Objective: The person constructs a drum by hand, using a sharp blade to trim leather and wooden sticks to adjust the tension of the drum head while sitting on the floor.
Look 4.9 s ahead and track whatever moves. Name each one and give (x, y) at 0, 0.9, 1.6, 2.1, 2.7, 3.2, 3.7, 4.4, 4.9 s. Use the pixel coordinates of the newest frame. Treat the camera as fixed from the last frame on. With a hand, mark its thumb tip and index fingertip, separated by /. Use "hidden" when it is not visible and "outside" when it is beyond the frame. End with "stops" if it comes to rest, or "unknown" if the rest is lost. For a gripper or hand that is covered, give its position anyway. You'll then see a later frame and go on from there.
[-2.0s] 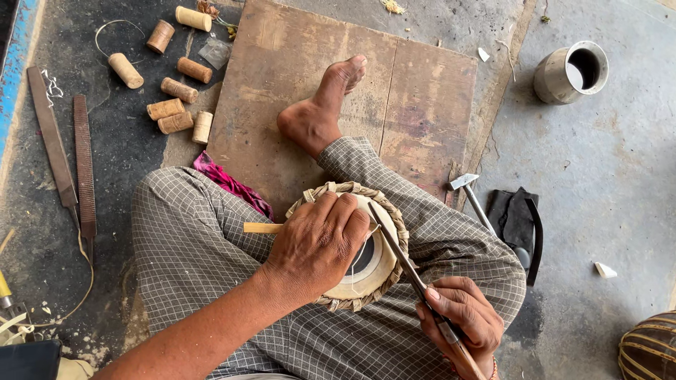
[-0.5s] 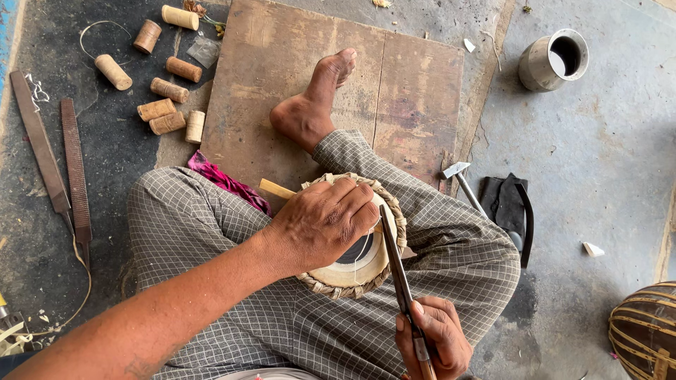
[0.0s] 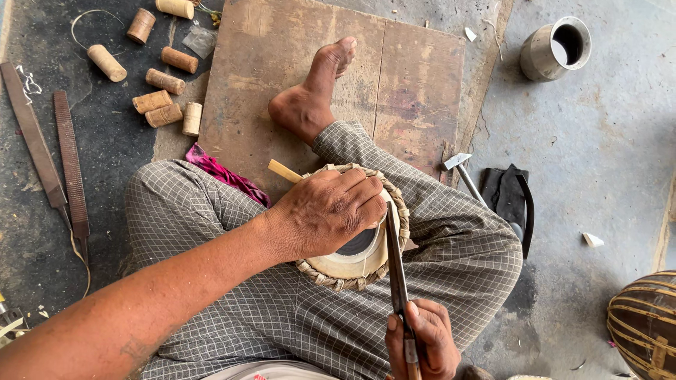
small tabla drum with braided rim: (348, 226) (343, 231) (339, 233) (340, 233) (336, 222) stops
long blade with wooden handle: (400, 298) (420, 308) (421, 237) (428, 203) (427, 275) (420, 267) (414, 270) (401, 282) (392, 295)
flat bamboo stick: (292, 175) (289, 171) (303, 250) (303, 250) (263, 225) (265, 215) (270, 198) (273, 180) (273, 171)
left hand: (373, 217)/(375, 200) (383, 227)/(377, 182) (318, 291)/(302, 248) (342, 301)/(323, 280) (351, 219)/(343, 192) (357, 206)/(341, 191) (356, 199)/(345, 188) (360, 204)/(354, 187) (362, 209)/(356, 190)
right hand: (395, 314)/(411, 305) (408, 326)/(425, 317) (432, 241)/(433, 225) (432, 204)/(431, 190) (407, 273)/(427, 257) (405, 269)/(417, 256) (406, 279)/(418, 264) (392, 294)/(408, 285) (385, 309)/(399, 299)

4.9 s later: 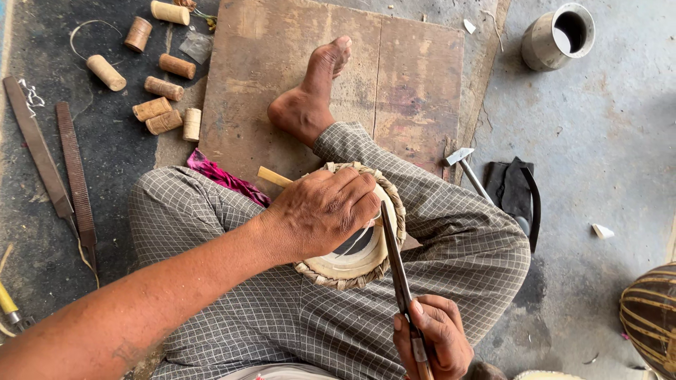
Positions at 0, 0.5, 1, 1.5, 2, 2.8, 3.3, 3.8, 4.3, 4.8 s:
small tabla drum with braided rim: (345, 226) (340, 227) (330, 231) (343, 225) (341, 225) (338, 230) (338, 223) stops
long blade with wooden handle: (406, 299) (391, 305) (447, 297) (427, 241) (429, 191) (447, 240) (440, 275) (422, 266) (418, 271) (412, 276)
flat bamboo stick: (283, 182) (285, 174) (280, 191) (303, 226) (303, 226) (303, 226) (266, 224) (267, 219) (271, 211) (272, 204)
left hand: (373, 214)/(366, 194) (369, 216)/(373, 198) (376, 243)/(374, 237) (307, 229)/(292, 176) (259, 275)/(274, 267) (318, 249)/(304, 236) (352, 217)/(347, 198) (356, 214)/(347, 197) (356, 207)/(351, 196) (353, 211)/(354, 196)
right hand: (399, 313)/(413, 304) (382, 322)/(397, 317) (442, 324)/(459, 312) (436, 248)/(436, 226) (432, 187)/(431, 176) (455, 247)/(454, 228) (428, 285)/(449, 263) (407, 276)/(424, 256) (410, 280)/(424, 265) (403, 288)/(418, 274)

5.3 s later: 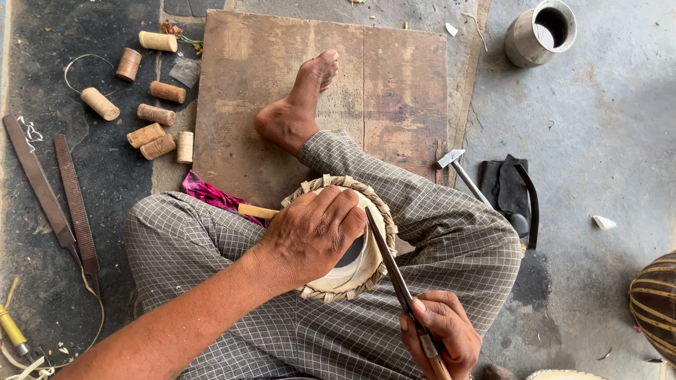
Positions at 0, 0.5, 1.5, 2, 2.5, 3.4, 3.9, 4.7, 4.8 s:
small tabla drum with braided rim: (338, 239) (337, 237) (337, 240) (332, 224) (336, 226) (331, 233) stops
long blade with wooden handle: (409, 299) (401, 308) (422, 319) (449, 301) (396, 192) (437, 270) (423, 251) (420, 255) (419, 256)
flat bamboo stick: (269, 214) (274, 203) (284, 190) (328, 200) (328, 200) (255, 246) (256, 256) (262, 247) (262, 245)
thin leather trimming strip: hidden hidden hidden hidden (257, 186) (287, 177) (311, 171) stops
left hand: (352, 225)/(353, 211) (358, 224)/(357, 213) (373, 246)/(372, 208) (310, 145)/(324, 139) (274, 186)/(302, 172) (333, 221)/(325, 207) (342, 219)/(333, 202) stops
right hand: (400, 311)/(416, 303) (394, 321)/(409, 314) (417, 345)/(429, 330) (450, 304)/(454, 287) (389, 190)/(389, 180) (417, 274)/(435, 251) (412, 265)/(421, 241) (416, 269)/(423, 251) (416, 271)/(424, 254)

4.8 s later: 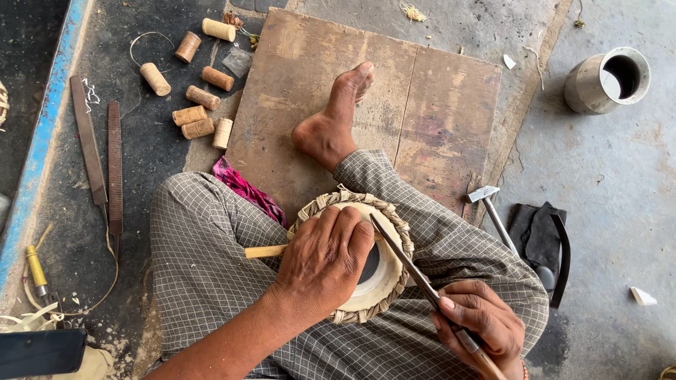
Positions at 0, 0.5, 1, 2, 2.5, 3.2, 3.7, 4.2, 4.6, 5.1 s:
small tabla drum with braided rim: (351, 256) (351, 257) (351, 259) (342, 258) (337, 257) (346, 247) stops
long blade with wooden handle: (437, 300) (429, 308) (417, 320) (390, 341) (378, 351) (430, 225) (434, 319) (429, 310) (423, 312) (413, 321)
flat bamboo stick: (278, 251) (281, 236) (287, 226) (296, 203) (304, 191) (320, 228) (320, 228) (279, 229) (283, 222) (285, 212)
left hand: (362, 242)/(360, 226) (367, 244)/(368, 230) (369, 249)/(372, 230) (368, 254)/(372, 238) (370, 255)/(376, 242) (322, 306)/(297, 244) (346, 257)/(338, 222) (366, 236)/(368, 218) (371, 236)/(368, 224) (369, 238)/(375, 220)
right hand: (431, 313)/(444, 300) (422, 324)/(438, 313) (410, 337)/(426, 328) (380, 356)/(397, 352) (368, 367)/(388, 365) (431, 226)/(431, 210) (416, 316)/(436, 308) (412, 315)/(430, 301) (412, 320)/(426, 310) (402, 330)/(419, 324)

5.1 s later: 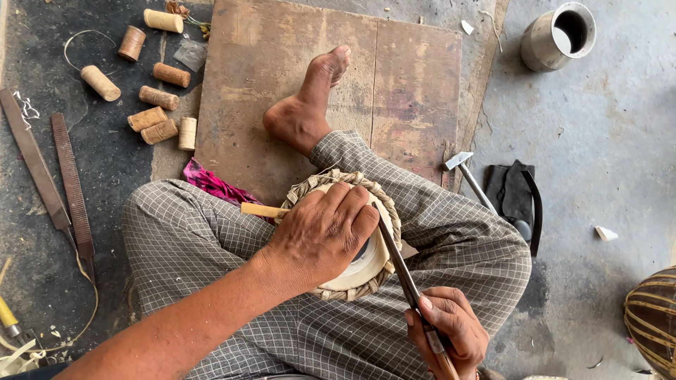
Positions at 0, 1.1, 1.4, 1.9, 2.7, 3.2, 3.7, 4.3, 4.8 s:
long blade with wooden handle: (415, 298) (387, 323) (387, 329) (467, 323) (428, 197) (432, 217) (425, 221) (441, 250) (430, 244)
flat bamboo stick: (276, 213) (295, 181) (296, 174) (283, 164) (253, 201) (237, 221) (256, 258) (269, 262) (270, 259)
left hand: (364, 226)/(368, 207) (372, 232)/(380, 217) (371, 235)/(358, 220) (330, 138)/(315, 100) (283, 205)/(284, 203) (284, 208)/(271, 174) (338, 229)/(341, 222) (348, 226)/(345, 201) (356, 219)/(351, 198)
right hand: (406, 308)/(423, 299) (378, 333)/(395, 330) (382, 355)/(401, 347) (475, 344)/(484, 334) (437, 187)/(427, 179) (444, 211)/(432, 203) (435, 215)/(425, 208) (434, 261)/(446, 244) (422, 257)/(431, 236)

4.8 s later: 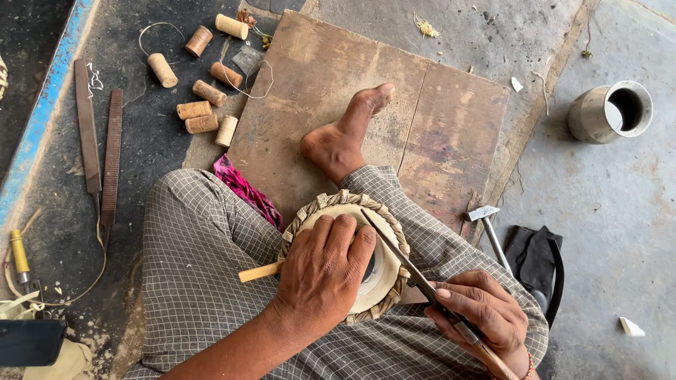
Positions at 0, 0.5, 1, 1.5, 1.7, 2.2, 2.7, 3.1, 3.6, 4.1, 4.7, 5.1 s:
long blade with wooden handle: (436, 296) (434, 298) (431, 303) (425, 312) (422, 317) (413, 324) (403, 333) (392, 338) (380, 339) (426, 280) (416, 324) (414, 325)
flat bamboo stick: (271, 270) (276, 263) (280, 254) (282, 243) (283, 239) (289, 229) (293, 218) (297, 209) (305, 193) (327, 228) (327, 228) (262, 227)
left hand: (365, 251)/(365, 228) (363, 247)/(363, 237) (366, 248)/(365, 235) (370, 248)/(366, 234) (371, 247)/(366, 235) (373, 255)/(374, 237) (372, 255)/(376, 238) (372, 257)/(377, 241) (371, 256)/(379, 242) (294, 282)/(294, 223) (325, 259)/(316, 228) (352, 246)/(345, 222)
right hand: (425, 306)/(439, 288) (424, 310)/(435, 292) (423, 313)/(438, 302) (417, 324)/(433, 315) (414, 332)/(431, 322) (405, 342)/(422, 334) (393, 350)/(410, 343) (382, 358)/(399, 351) (366, 360)/(386, 357) (432, 282)/(438, 264) (397, 327)/(419, 317) (393, 330)/(416, 317)

